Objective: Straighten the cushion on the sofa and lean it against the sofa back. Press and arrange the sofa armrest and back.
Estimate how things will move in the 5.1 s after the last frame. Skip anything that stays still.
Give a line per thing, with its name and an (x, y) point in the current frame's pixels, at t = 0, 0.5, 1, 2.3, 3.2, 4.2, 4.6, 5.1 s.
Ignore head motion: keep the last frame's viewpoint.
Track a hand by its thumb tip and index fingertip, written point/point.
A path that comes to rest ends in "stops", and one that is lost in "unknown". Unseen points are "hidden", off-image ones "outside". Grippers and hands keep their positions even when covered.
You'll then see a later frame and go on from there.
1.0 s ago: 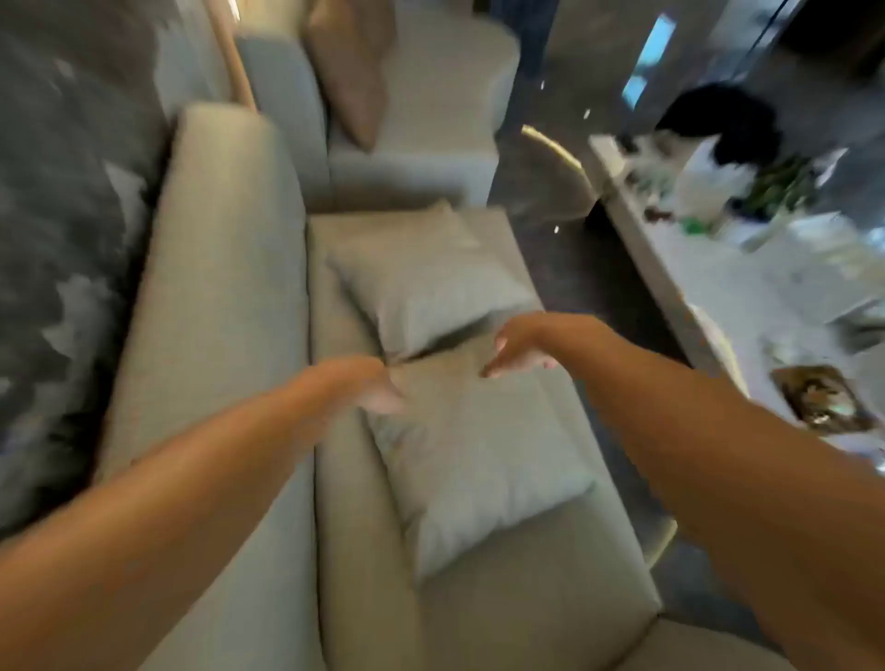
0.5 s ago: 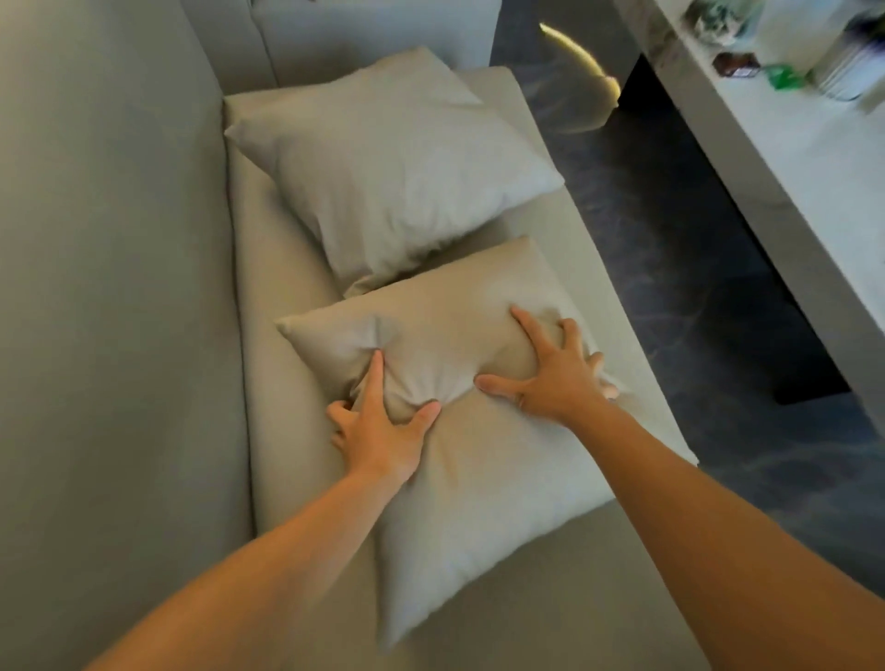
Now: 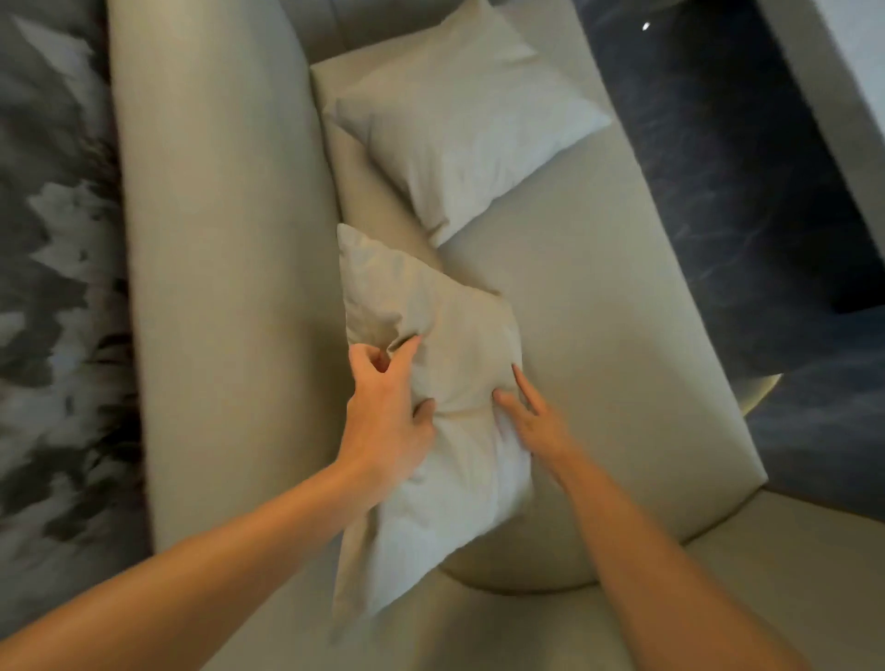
light grey cushion: (436, 415) (402, 493) (322, 351) stops
light grey cushion: (463, 113) (463, 113) (463, 113) (287, 8) (297, 111) stops
cream curved sofa: (456, 360) (456, 360) (456, 360) (456, 360) (456, 360) (515, 551) (514, 591) (469, 515)
left hand: (432, 397)/(418, 330) (391, 478)/(378, 437) (424, 207)/(409, 209) (296, 49)/(294, 41) (245, 416)/(236, 401) outside outside outside/(262, 657)
right hand: (491, 396)/(509, 368) (452, 449)/(464, 423) (485, 231)/(500, 206) (350, 141)/(358, 161) (422, 400)/(418, 383) outside outside outside

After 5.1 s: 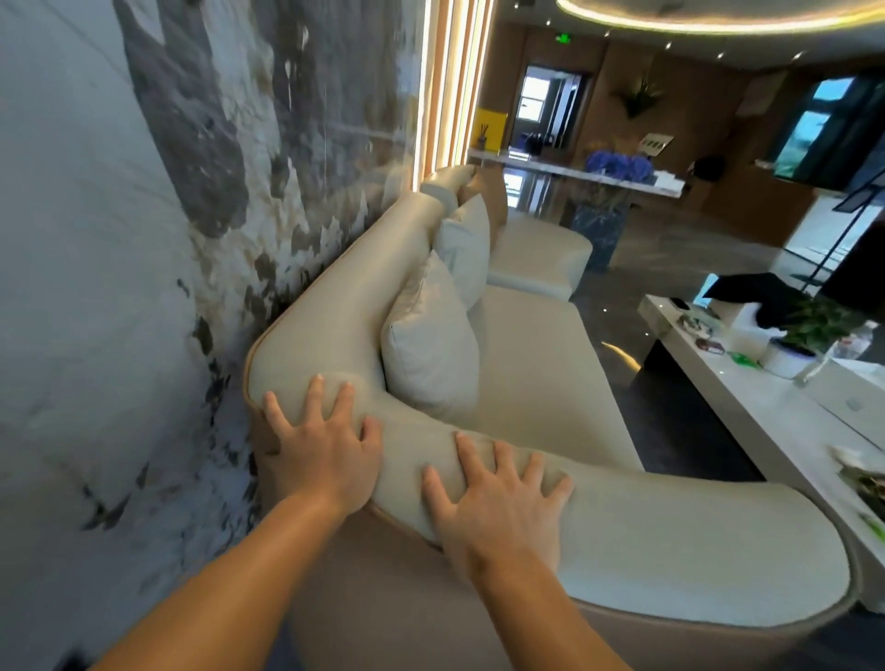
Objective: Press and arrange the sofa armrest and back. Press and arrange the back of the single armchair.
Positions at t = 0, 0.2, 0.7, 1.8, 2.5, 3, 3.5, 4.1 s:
cream curved sofa: (491, 422) (480, 390) (476, 367) (502, 381) (485, 363) outside stops
left hand: (366, 412)/(346, 381) (362, 375)/(345, 348) (408, 358)/(399, 354) (455, 377)/(436, 371) (433, 371)/(432, 356) outside unknown
right hand: (430, 467)/(463, 425) (415, 419)/(447, 390) (436, 383)/(448, 366) (504, 424)/(515, 394) (512, 419)/(526, 392) unknown

